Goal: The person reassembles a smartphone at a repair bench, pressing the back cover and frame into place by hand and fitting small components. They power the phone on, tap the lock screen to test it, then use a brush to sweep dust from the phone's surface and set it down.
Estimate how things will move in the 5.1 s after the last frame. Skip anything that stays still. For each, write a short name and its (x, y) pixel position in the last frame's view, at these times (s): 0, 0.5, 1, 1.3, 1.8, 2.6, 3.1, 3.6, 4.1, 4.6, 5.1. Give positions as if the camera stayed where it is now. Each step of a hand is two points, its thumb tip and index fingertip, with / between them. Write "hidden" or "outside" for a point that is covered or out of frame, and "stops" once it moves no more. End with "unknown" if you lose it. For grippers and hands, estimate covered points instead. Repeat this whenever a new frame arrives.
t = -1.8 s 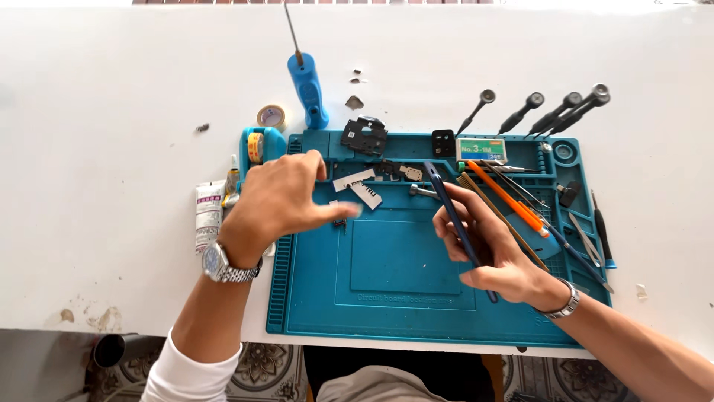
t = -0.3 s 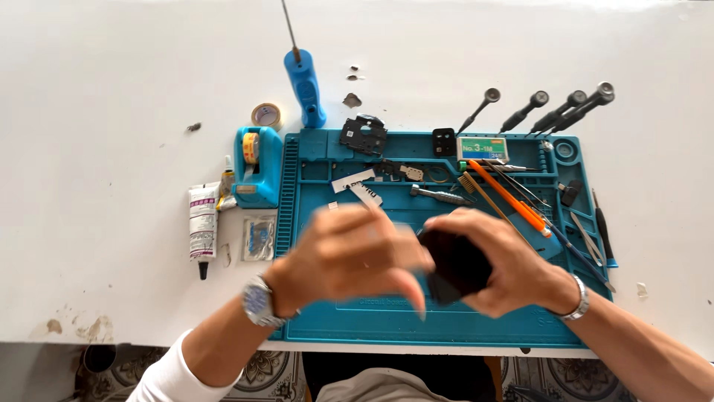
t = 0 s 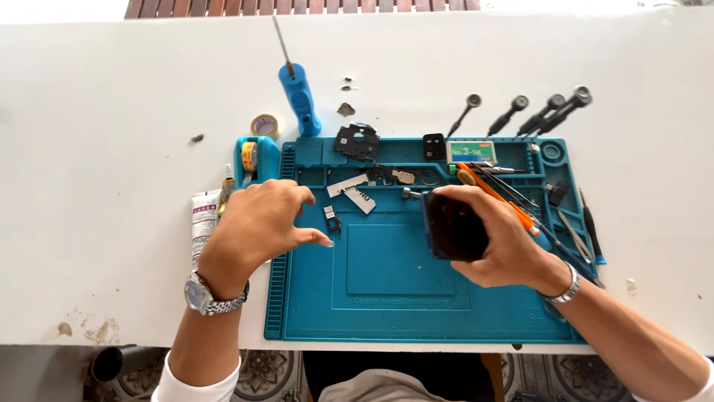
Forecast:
dark blue smartphone: (457, 228) (453, 241) (448, 243) (447, 243) (438, 241) (438, 241) (443, 232) stops
SIM card tray: (331, 219) (331, 219) (341, 218) (342, 223) (376, 251) (382, 241) stops
small white SIM card: (328, 209) (328, 209) (339, 211) (352, 228) (375, 261) (375, 261) (377, 262) (386, 241) stops
left hand: (330, 246)/(313, 204) (339, 237)/(330, 206) (340, 232)/(342, 209) (345, 218)/(356, 203) (372, 252)/(382, 245) (382, 244)/(384, 233) (375, 271)/(378, 258) (383, 239)/(388, 236) (389, 268)/(387, 239) (390, 273)/(387, 247) (375, 257)/(374, 231)
right hand: (452, 254)/(437, 194) (448, 267)/(434, 206) (450, 271)/(431, 210) (449, 274)/(430, 210) (446, 271)/(424, 210) (447, 272)/(422, 209) (449, 267)/(428, 200) stops

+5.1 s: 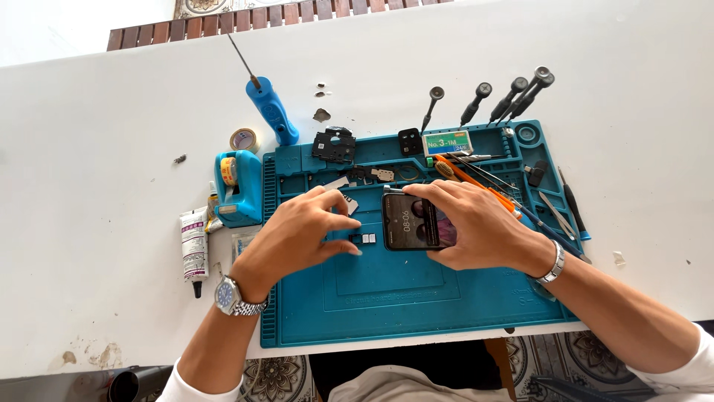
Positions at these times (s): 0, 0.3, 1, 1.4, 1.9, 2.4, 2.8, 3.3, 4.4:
SIM card tray: (364, 238) (363, 240) (359, 233) (372, 235) (371, 242) (377, 244) (379, 236) (378, 233) hidden
left hand: (359, 255)/(356, 229) (356, 250)/(349, 237) (353, 236)/(351, 232) (359, 235)/(360, 232) (361, 242)/(360, 239) (370, 243)/(372, 239) (369, 235)/(374, 230) (364, 230)/(371, 228) (384, 238)/(381, 226)

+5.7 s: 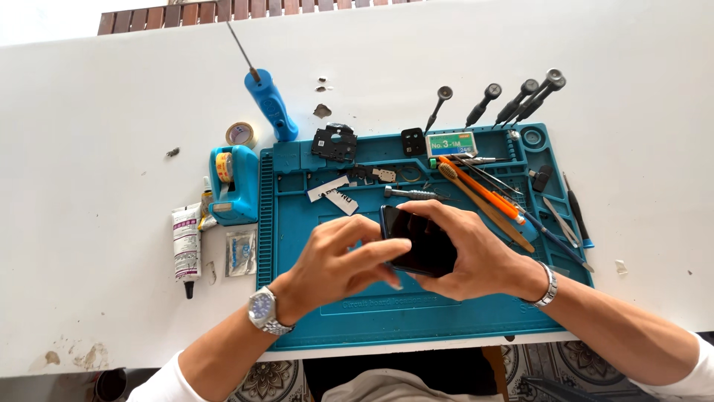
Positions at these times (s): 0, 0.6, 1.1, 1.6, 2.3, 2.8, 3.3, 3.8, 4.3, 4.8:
dark blue smartphone: (422, 241) (417, 260) (406, 263) (413, 253) (411, 250) (401, 244) (398, 235) (402, 225) (331, 243) (302, 269)
left hand: (402, 288)/(407, 246) (387, 276)/(409, 224) (396, 329)/(410, 216) (402, 306)/(405, 218) (403, 296)/(402, 216) (385, 277)/(384, 204) (387, 246)/(379, 183) (371, 207)/(377, 194) (321, 199)/(321, 175) (310, 224)/(302, 191)
right hand: (419, 281)/(398, 214) (425, 303)/(393, 233) (417, 303)/(401, 234) (413, 292)/(413, 228) (408, 291)/(408, 219) (408, 287)/(400, 216) (403, 273)/(414, 197) (407, 258)/(413, 203) (410, 252)/(411, 196) (411, 247)/(409, 204)

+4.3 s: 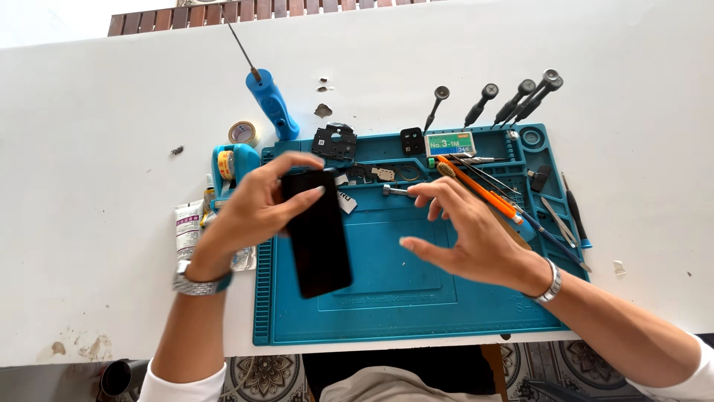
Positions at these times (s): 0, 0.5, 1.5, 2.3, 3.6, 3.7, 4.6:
dark blue smartphone: (317, 234) (293, 258) (284, 240) stops
white printed paper strips: (344, 194) (344, 194) (337, 216) (216, 263) (234, 246) stops
silver precision screwdriver: (398, 191) (398, 191) (398, 191) (398, 191) (398, 191) (398, 191) (420, 198)
left hand: (318, 196)/(318, 173) (308, 221)/(301, 189) (345, 208)/(335, 204) (241, 260)/(238, 253) (323, 267)/(316, 246) (370, 266)/(362, 244) (411, 232)/(406, 219)
right hand: (405, 250)/(407, 194) (406, 245)/(405, 203) (408, 243)/(403, 206) (409, 242)/(402, 207) (414, 248)/(409, 220) (414, 245)/(411, 222) (435, 193)/(440, 169)

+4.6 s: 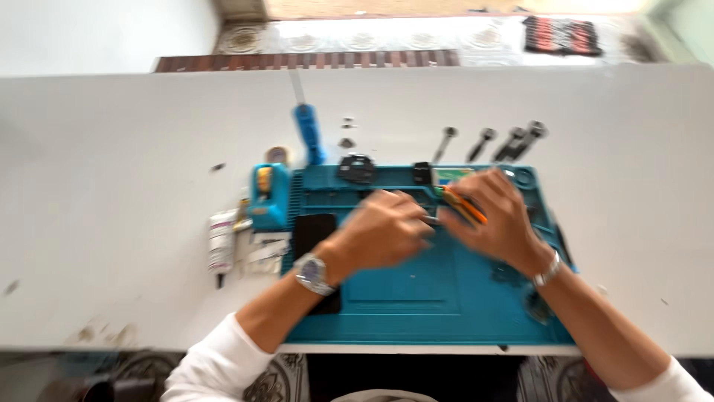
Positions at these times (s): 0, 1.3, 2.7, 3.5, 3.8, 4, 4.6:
silver precision screwdriver: (431, 219) hidden (418, 235) stops
wooden brush: (460, 208) (460, 208) (425, 246) (465, 275) (463, 268) (472, 258) (432, 233)
left hand: (422, 245)/(419, 235) (442, 286)/(444, 272) (361, 172)/(357, 170) (401, 222)/(396, 190) (399, 223)/(394, 191) (401, 222)/(396, 189) (391, 199)/(393, 184)
right hand: (445, 211)/(449, 192) (369, 294)/(354, 311) (436, 255)/(429, 251) (424, 291)/(425, 287) (424, 285)/(425, 281) (428, 278)/(430, 274) (429, 259)/(429, 252)

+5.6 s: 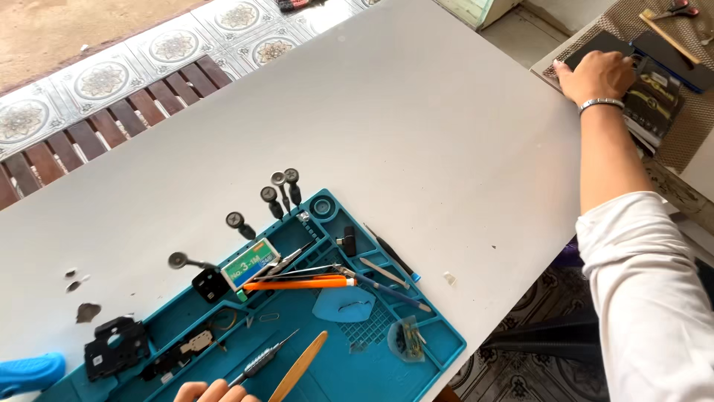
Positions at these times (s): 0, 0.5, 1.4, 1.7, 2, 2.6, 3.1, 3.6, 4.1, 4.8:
wooden brush: (297, 370) (297, 360) (117, 369) (139, 364) (220, 379) outside (288, 299) (285, 255) (229, 302) (244, 320)
light blue smartphone in case: (591, 49) (609, 42) outside outside outside outside outside outside outside outside
left hand: (267, 389)/outside (272, 379)/(243, 395) outside outside outside outside outside outside/(227, 371) outside/(203, 351) outside/(203, 348)
right hand: (536, 48)/(597, 50) (551, 49)/(595, 58) (297, 389)/(313, 390) outside outside/(272, 386) outside/(295, 380) (321, 278)/(358, 272) (300, 235)/(335, 255) (264, 291)/(277, 294) (272, 309)/(304, 304)

